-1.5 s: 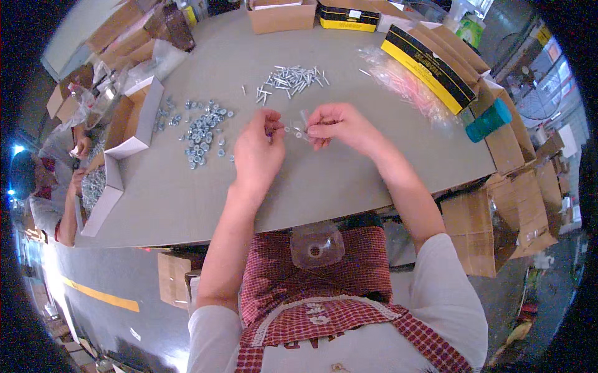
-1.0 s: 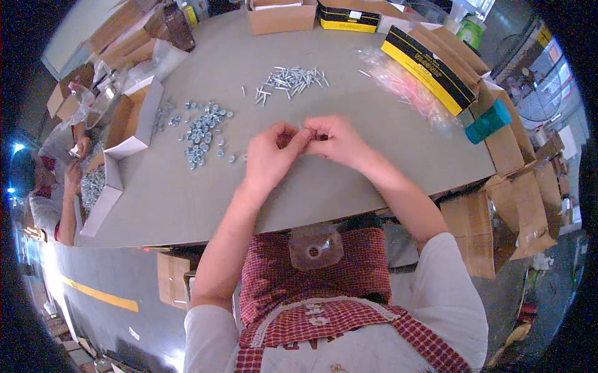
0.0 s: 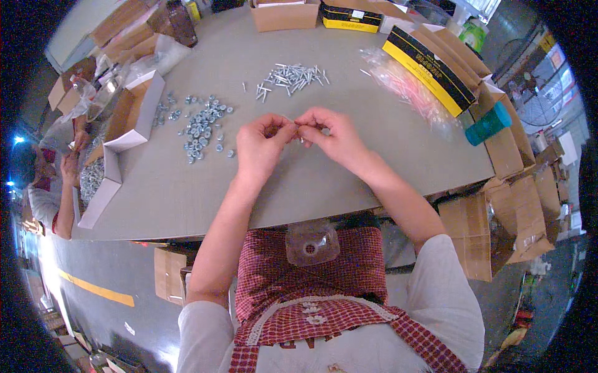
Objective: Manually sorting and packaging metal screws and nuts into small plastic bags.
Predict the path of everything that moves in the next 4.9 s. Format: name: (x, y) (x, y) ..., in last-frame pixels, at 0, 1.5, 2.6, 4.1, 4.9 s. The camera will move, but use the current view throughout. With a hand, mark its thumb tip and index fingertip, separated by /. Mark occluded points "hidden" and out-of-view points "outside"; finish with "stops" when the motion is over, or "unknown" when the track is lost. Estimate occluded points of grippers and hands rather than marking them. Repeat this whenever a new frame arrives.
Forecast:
small clear plastic bag: (299, 137) (289, 139) (214, 219) hidden hidden
small bunch of silver screws: hidden hidden hidden (308, 84) (332, 116)
left hand: (290, 127)/(290, 129) (279, 133)/(277, 143) (210, 212)/(193, 199) (340, 246)/(326, 231) (338, 245)/(326, 238)
right hand: (300, 131)/(297, 127) (307, 144)/(304, 134) (236, 230)/(221, 218) (303, 94)/(320, 69) (344, 120)/(343, 101)

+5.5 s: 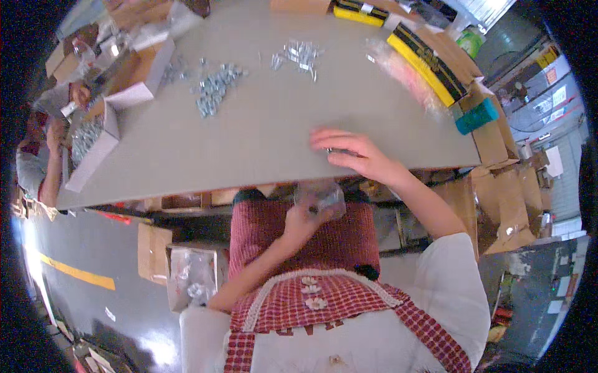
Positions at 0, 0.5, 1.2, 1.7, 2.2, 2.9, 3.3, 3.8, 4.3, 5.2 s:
small clear plastic bag: hidden hidden (286, 215) (340, 206) (407, 182) hidden hidden hidden hidden hidden
small clear plastic bag: hidden hidden hidden hidden hidden (426, 108) (388, 119) (318, 174) (299, 167) (311, 171)
small bunch of silver screws: (332, 150) (326, 199) hidden hidden hidden hidden hidden hidden hidden hidden
left hand: (334, 211)/(322, 197) (326, 203)/(315, 192) (290, 228)/(290, 210) (326, 201)/(330, 197) (357, 158)/(358, 158) (321, 137)/(322, 135) (348, 136)/(346, 131) (315, 157)/(316, 158) (293, 148)/(286, 142) (310, 165)/(310, 172)
right hand: (333, 156)/(318, 142) (346, 196)/(339, 197) (305, 219)/(303, 211) (344, 208)/(345, 192) (418, 187)/(412, 188) (427, 111)/(431, 113) (393, 136)/(392, 134) (330, 150)/(326, 141) (313, 176)/(318, 177) (317, 174)/(317, 182)

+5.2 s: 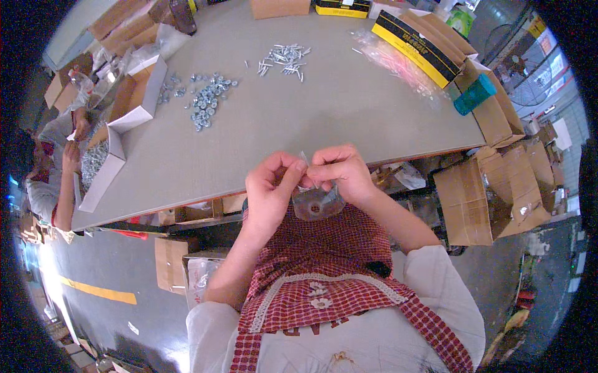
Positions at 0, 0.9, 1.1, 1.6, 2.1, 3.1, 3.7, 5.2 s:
small clear plastic bag: (304, 171) (282, 167) (295, 144) (270, 133) hidden hidden hidden hidden
small bunch of metal nuts: hidden hidden hidden hidden (220, 87) (281, 107) (297, 132) hidden
left hand: (302, 165)/(303, 172) (269, 156)/(272, 165) (270, 137)/(280, 140) (235, 137)/(231, 135) (228, 177)/(217, 178) (337, 221)/(325, 205) (338, 210)/(330, 198) (339, 207)/(328, 201)
right hand: (309, 173)/(312, 181) (305, 181)/(295, 172) (316, 159)/(310, 153) (308, 170)/(290, 146) (223, 108)/(218, 88) (286, 117)/(268, 98) (301, 142)/(287, 137) (326, 93)/(302, 83)

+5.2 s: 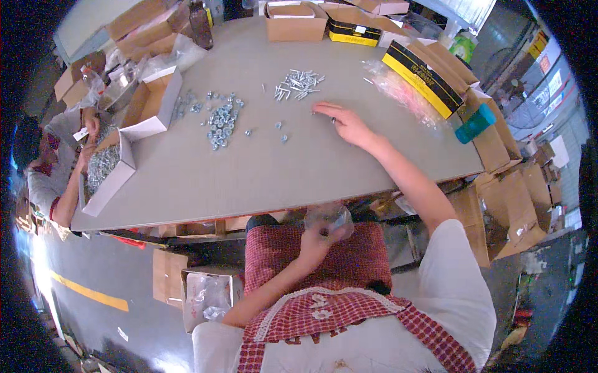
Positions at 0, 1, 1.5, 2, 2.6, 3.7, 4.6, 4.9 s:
small clear plastic bag: hidden (310, 243) (290, 231) (327, 222) (468, 189) hidden hidden hidden
small clear plastic bag: hidden hidden hidden hidden hidden (343, 182) (320, 193) (319, 195)
left hand: (344, 230)/(333, 224) (327, 244)/(319, 228) (292, 234)/(292, 220) (318, 214)/(318, 212) (317, 156)/(319, 156) (337, 169)/(337, 167) (322, 198)/(314, 199) (320, 197)/(316, 200)
right hand: (337, 120)/(315, 109) (340, 225)/(329, 223) (308, 234)/(305, 230) (335, 220)/(335, 207) (477, 194)/(474, 192) (362, 185)/(361, 171) (319, 211)/(325, 209) (320, 212)/(333, 213)

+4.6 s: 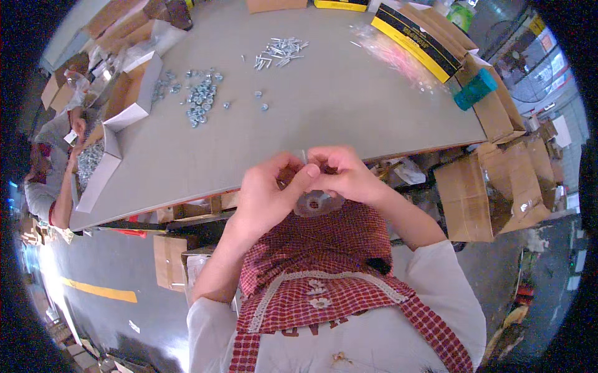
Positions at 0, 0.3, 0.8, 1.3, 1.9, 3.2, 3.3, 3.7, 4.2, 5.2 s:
small clear plastic bag: (305, 163) (304, 166) (312, 187) (282, 185) (268, 160) hidden hidden hidden hidden hidden
small bunch of metal nuts: hidden hidden hidden hidden hidden (250, 133) (254, 129) (280, 143) hidden hidden
left hand: (307, 168)/(299, 170) (305, 168)/(301, 171) (306, 179)/(301, 180) (278, 168)/(280, 172) (245, 147)/(239, 138) (318, 219)/(307, 208) (324, 213)/(313, 200) (339, 203)/(326, 187) (337, 201)/(320, 190) (338, 202)/(324, 198)
right hand: (303, 183)/(311, 181) (306, 185)/(321, 184) (312, 183)/(315, 190) (312, 185)/(300, 182) (303, 192)/(287, 173) (254, 143)/(238, 134) (266, 140)/(248, 128) (272, 157)/(270, 150) (298, 115)/(294, 94) (306, 87)/(310, 63)

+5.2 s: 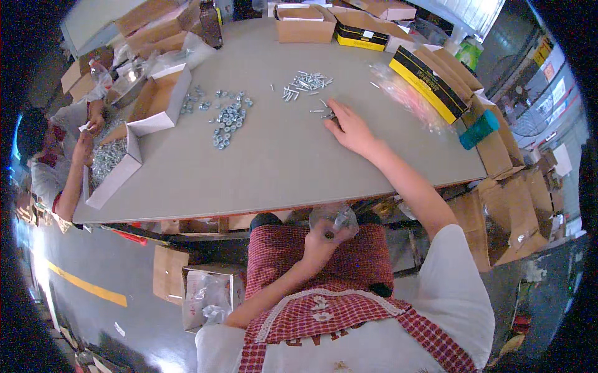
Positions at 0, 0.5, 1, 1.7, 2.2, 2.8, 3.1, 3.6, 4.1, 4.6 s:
small clear plastic bag: hidden hidden hidden (299, 257) (330, 229) (366, 227) (403, 224) (419, 230) (432, 215) hidden
small bunch of silver screws: (324, 111) (323, 138) (333, 226) hidden hidden hidden hidden hidden hidden hidden
left hand: (348, 232)/(335, 228) (351, 236)/(337, 229) (341, 225)/(328, 217) (313, 270)/(314, 246) (319, 224)/(319, 221) (361, 212)/(361, 210) (398, 212)/(399, 209) (418, 214)/(418, 213) (411, 189)/(410, 186) (327, 135)/(329, 133)
right hand: (328, 123)/(332, 100) (328, 156)/(319, 134) (356, 203)/(349, 217) (317, 259)/(310, 257) (343, 228)/(347, 217) (379, 236)/(380, 224) (412, 227)/(417, 219) (425, 232)/(428, 222) (445, 218)/(442, 221) (441, 143)/(444, 136)

